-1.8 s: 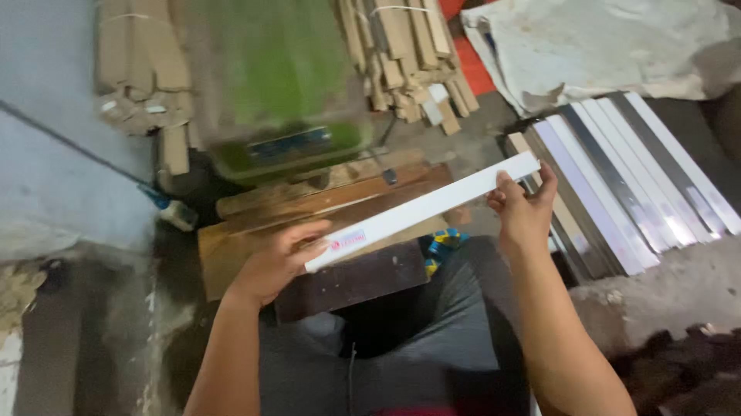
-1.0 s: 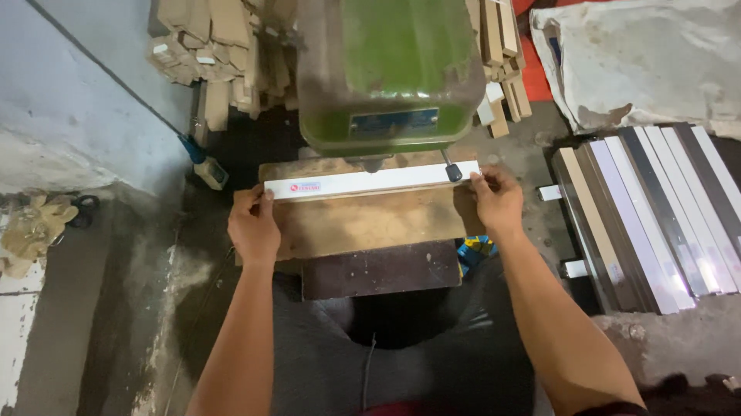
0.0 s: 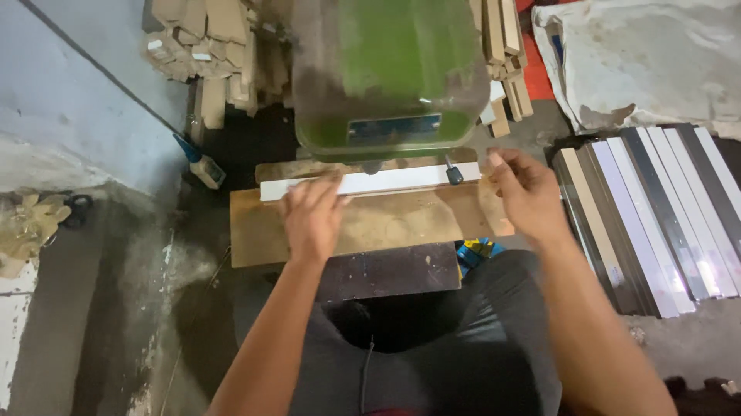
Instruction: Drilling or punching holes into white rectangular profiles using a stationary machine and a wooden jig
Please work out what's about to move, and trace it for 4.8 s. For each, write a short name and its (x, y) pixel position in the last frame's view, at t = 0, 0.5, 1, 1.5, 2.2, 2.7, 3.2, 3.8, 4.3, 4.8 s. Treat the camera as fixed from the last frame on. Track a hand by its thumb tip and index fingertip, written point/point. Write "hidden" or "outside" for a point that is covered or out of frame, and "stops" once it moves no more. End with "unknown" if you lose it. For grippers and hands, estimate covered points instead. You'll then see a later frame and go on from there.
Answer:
white rectangular profile with red logo: (370, 181) (364, 182) (364, 184) (369, 184) (366, 184) (368, 185) (370, 184) (372, 179) (391, 183) (419, 179)
drill press feed lever with black knobs: (454, 174) (452, 175) (459, 174) (489, 141) (472, 158) (500, 125) (463, 171) stops
left hand: (349, 198)/(342, 180) (357, 196)/(357, 181) (354, 196)/(355, 184) (357, 196)/(354, 182) (354, 196)/(354, 181) (356, 194)/(352, 184) (353, 198)/(355, 186) (319, 198)/(315, 190) (278, 194)/(277, 197) (314, 191)/(315, 194)
right hand: (495, 162)/(490, 161) (444, 166)/(452, 183) (473, 53)/(457, 72) (489, 158)/(485, 125) (470, 178)/(472, 152) (491, 123)/(493, 107) (454, 115)/(445, 105) (485, 177)/(488, 173) (497, 177)/(498, 176) (525, 174)/(524, 180)

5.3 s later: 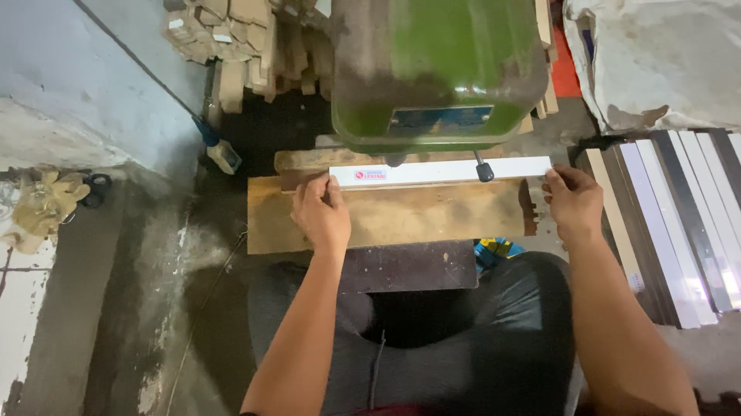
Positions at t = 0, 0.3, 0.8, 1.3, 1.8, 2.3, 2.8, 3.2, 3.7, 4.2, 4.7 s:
white rectangular profile with red logo: (440, 172) (442, 172) (440, 173) (441, 172) (445, 170) (445, 171) (444, 171) (443, 172) (442, 173) (456, 175) (487, 173)
drill press feed lever with black knobs: (484, 171) (484, 171) (475, 168) (492, 171) (527, 146) (509, 148) (520, 142) (476, 173) (483, 171) stops
left hand: (333, 182)/(333, 179) (351, 177)/(337, 159) (380, 189)/(375, 175) (381, 187)/(374, 174) (382, 185)/(374, 171) (380, 182)/(373, 170) (378, 184)/(376, 174) (377, 186)/(377, 176) (377, 185)/(368, 171) (344, 186)/(341, 185) (378, 179)/(380, 174)
right hand: (551, 171)/(551, 168) (565, 161)/(567, 154) (475, 162)/(467, 167) (495, 69)/(503, 30) (521, 153)/(529, 119) (514, 172)/(517, 143) (523, 143)/(522, 124) (521, 58)/(529, 41) (511, 168)/(495, 183) (563, 174)/(564, 173) (592, 174)/(590, 172)

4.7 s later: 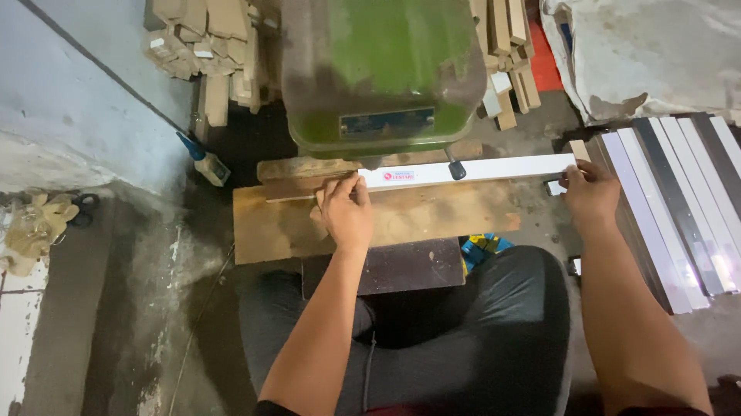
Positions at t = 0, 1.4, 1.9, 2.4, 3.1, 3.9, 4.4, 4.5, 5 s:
white rectangular profile with red logo: (468, 170) (453, 166) (460, 164) (464, 173) (457, 171) (463, 172) (466, 172) (465, 173) (338, 185)
drill press feed lever with black knobs: (456, 169) (460, 161) (491, 138) (477, 143) (476, 142) (460, 157) (460, 165) stops
left hand: (359, 182)/(362, 177) (357, 181)/(353, 176) (358, 181)/(357, 178) (357, 181)/(358, 174) (356, 182)/(358, 174) (364, 188)/(364, 178) (363, 186)/(364, 178) (363, 184)/(364, 178) (228, 205)/(225, 198)
right hand: (572, 165)/(571, 163) (457, 40)/(442, 33) (486, 148)/(493, 117) (480, 163)/(484, 138) (482, 159)/(482, 138) (447, 143)/(461, 103) (577, 171)/(581, 171) (580, 173)/(579, 169) (448, 186)/(459, 193)

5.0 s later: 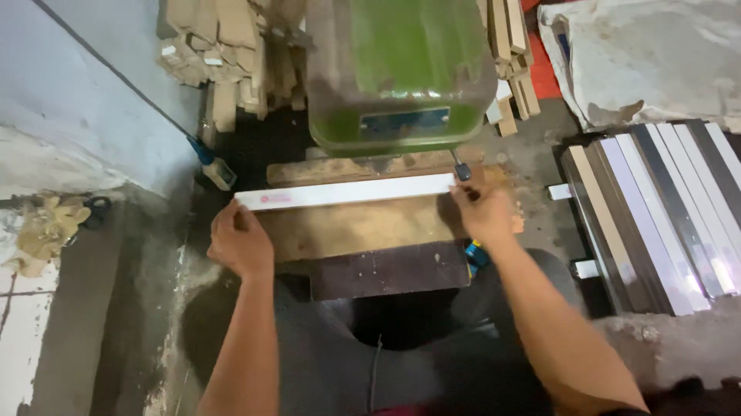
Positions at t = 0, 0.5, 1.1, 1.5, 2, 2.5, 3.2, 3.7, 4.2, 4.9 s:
white rectangular profile with red logo: (345, 192) (330, 189) (330, 189) (328, 188) (330, 188) (330, 186) (328, 185) (330, 187) (329, 187) (297, 196)
drill press feed lever with black knobs: (463, 170) (463, 170) (462, 172) (455, 167) (443, 169) (481, 147) (479, 148) (438, 162) (461, 167) (467, 172)
left hand: (238, 211)/(236, 204) (262, 197)/(249, 189) (372, 195)/(367, 182) (369, 194)/(365, 180) (370, 195)/(367, 179) (373, 190)/(364, 177) (372, 190)/(365, 177) (369, 195)/(365, 181) (371, 194)/(364, 181) (218, 205)/(183, 203)
right hand: (452, 193)/(462, 200) (438, 187)/(440, 182) (471, 174)/(467, 189) (444, 113)/(434, 127) (493, 86)/(508, 46) (486, 168)/(486, 144) (484, 165)/(484, 142) (503, 92)/(501, 81) (471, 165)/(469, 158) (406, 192)/(406, 187)

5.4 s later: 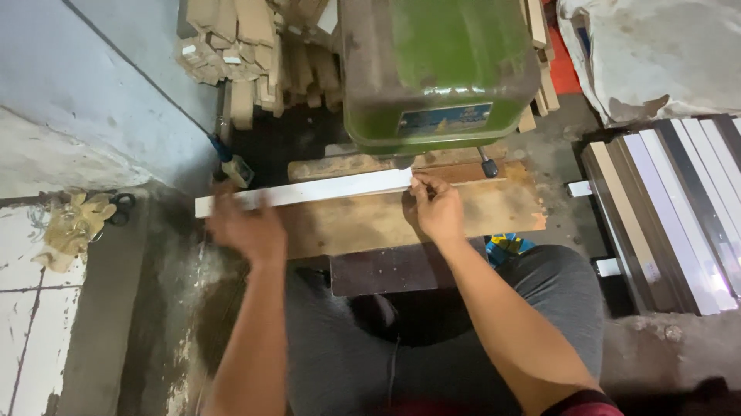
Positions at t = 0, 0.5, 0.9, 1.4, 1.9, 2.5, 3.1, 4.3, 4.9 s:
white rectangular profile with red logo: (304, 193) (304, 192) (304, 191) (302, 191) (303, 190) (304, 187) (304, 186) (304, 186) (405, 195)
drill press feed lever with black knobs: (489, 168) (489, 168) (477, 168) (500, 163) (529, 136) (512, 145) (523, 132) (489, 167) (489, 167)
left hand: (263, 191)/(230, 186) (388, 192)/(385, 176) (389, 190)/(387, 176) (387, 191)/(386, 178) (390, 188)/(386, 174) (390, 186)/(381, 172) (389, 186)/(382, 175) (231, 184)/(191, 191) (323, 214)/(303, 201)
right hand: (416, 182)/(415, 180) (511, 154)/(489, 174) (480, 157)/(473, 177) (493, 52)/(491, 74) (523, 146)/(524, 122) (518, 165)/(518, 140) (520, 139)/(517, 120) (424, 187)/(423, 185) (518, 172)/(517, 174)

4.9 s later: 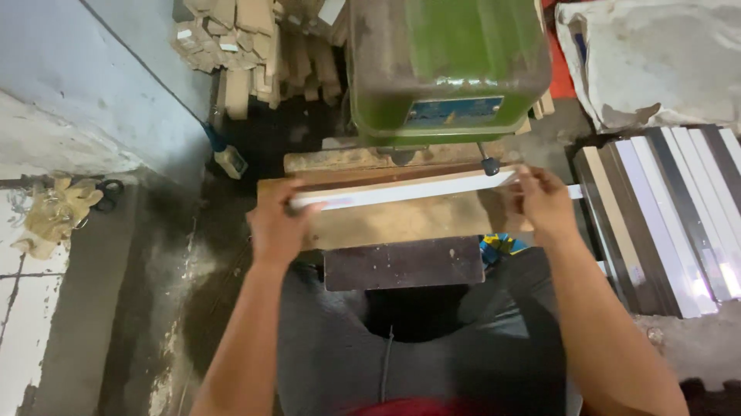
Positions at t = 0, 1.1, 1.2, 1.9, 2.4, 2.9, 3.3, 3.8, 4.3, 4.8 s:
white rectangular profile with red logo: (404, 191) (469, 168) (469, 168) (464, 165) (468, 166) (404, 178) (329, 175) stops
left hand: (321, 208)/(300, 194) (387, 173)/(386, 165) (387, 173)/(385, 164) (387, 176)/(383, 164) (385, 176)/(383, 165) (338, 183)/(333, 174) (245, 181)/(238, 168) (392, 181)/(385, 160) (390, 176)/(384, 161) (390, 174)/(385, 162)
right hand: (517, 172)/(515, 174) (521, 148)/(514, 158) (498, 159)/(493, 158) (487, 156)/(487, 157) (511, 164)/(495, 168) (508, 180)/(512, 169) (420, 180)/(425, 167) (416, 175)/(425, 158) (425, 176)/(438, 160) (486, 164)/(481, 171)

